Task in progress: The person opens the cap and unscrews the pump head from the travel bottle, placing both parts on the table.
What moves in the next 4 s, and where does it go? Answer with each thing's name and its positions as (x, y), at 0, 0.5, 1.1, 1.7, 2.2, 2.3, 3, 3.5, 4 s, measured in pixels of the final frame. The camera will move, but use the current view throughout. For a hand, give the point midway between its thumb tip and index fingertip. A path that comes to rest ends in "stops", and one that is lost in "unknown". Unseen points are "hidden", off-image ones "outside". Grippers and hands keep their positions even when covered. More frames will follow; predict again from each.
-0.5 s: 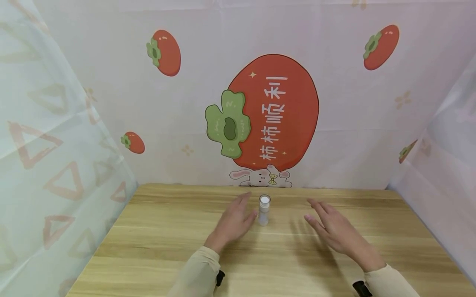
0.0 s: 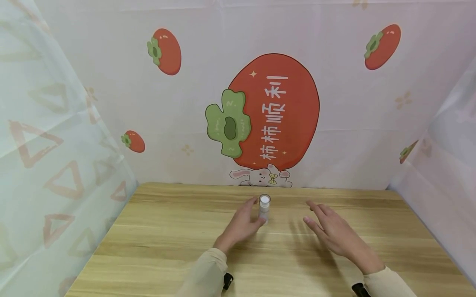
clear plastic cap: (265, 201) (265, 201) (265, 201) (267, 198) (272, 201) (272, 203) (276, 210) (276, 214) (277, 216)
white pump head: (264, 205) (264, 205) (264, 205) (265, 201) (269, 204) (268, 204) (272, 212) (273, 215) (272, 217)
left hand: (258, 209) (263, 209) (264, 211) (263, 209) (263, 211) (263, 211) (264, 217) stops
right hand: (303, 211) (297, 217) (293, 219) (290, 217) (285, 216) (284, 216) (277, 213) (271, 216) (269, 219)

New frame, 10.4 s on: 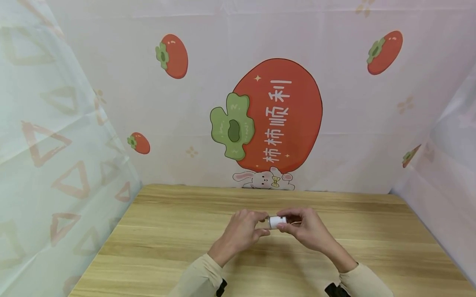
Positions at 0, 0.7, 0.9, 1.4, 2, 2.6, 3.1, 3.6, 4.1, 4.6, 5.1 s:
clear travel bottle body: (263, 224) (263, 225) (263, 225) (259, 226) (258, 225) (258, 223) (257, 222) stops
clear plastic cap: (283, 222) (284, 222) (284, 221) (288, 220) (301, 219) (329, 219) (347, 220) (356, 221) (357, 223) stops
white pump head: (277, 222) (278, 223) (279, 223) (275, 223) (273, 220) (272, 217) (271, 216) stops
left hand: (268, 229) (268, 230) (268, 230) (265, 231) (263, 229) (263, 227) stops
right hand: (274, 224) (274, 224) (274, 224) (278, 224) (291, 220) (317, 218) (334, 219) (346, 219) (349, 221) stops

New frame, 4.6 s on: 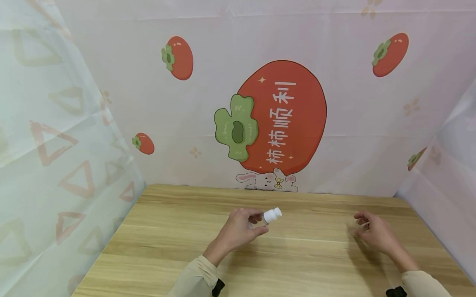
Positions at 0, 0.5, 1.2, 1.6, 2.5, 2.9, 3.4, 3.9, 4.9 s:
clear travel bottle body: (257, 220) (257, 221) (258, 221) (253, 218) (245, 220) (249, 222) (255, 222) (261, 223) (265, 223)
white pump head: (272, 214) (272, 215) (272, 215) (268, 212) (259, 213) (264, 216) (270, 216) (276, 217) (280, 221)
left hand: (264, 224) (265, 225) (265, 225) (260, 221) (251, 222) (255, 225) (261, 225) (267, 226) (268, 225)
right hand: (352, 226) (352, 227) (353, 226) (352, 219) (329, 213) (313, 216) (297, 219) (283, 221) (275, 226)

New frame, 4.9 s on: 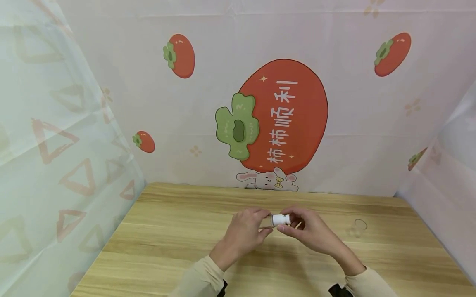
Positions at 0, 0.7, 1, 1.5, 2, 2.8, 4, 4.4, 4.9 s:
left hand: (269, 224) (270, 223) (271, 223) (271, 225) (273, 230) stops

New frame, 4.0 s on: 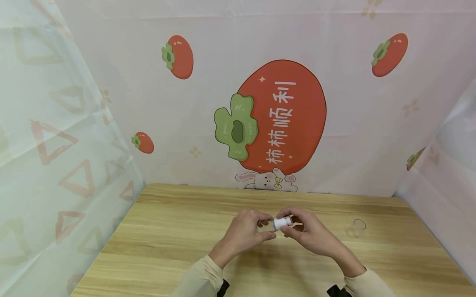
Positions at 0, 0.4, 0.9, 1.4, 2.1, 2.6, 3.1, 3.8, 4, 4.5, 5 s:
clear travel bottle body: (266, 226) (266, 228) (266, 227) (265, 226) (266, 227) (262, 228) (257, 224) (250, 219) stops
white pump head: (283, 222) (282, 224) (283, 224) (282, 222) (285, 221) (291, 220) (302, 221) (319, 219) (321, 220) (323, 221) (324, 223)
left hand: (272, 230) (273, 232) (273, 232) (272, 230) (271, 231) (266, 231) (261, 227) (255, 222) stops
right hand: (275, 227) (274, 226) (274, 223) (274, 226) (276, 226) (282, 223) (293, 222) (312, 220) (314, 221) (318, 223) (320, 224)

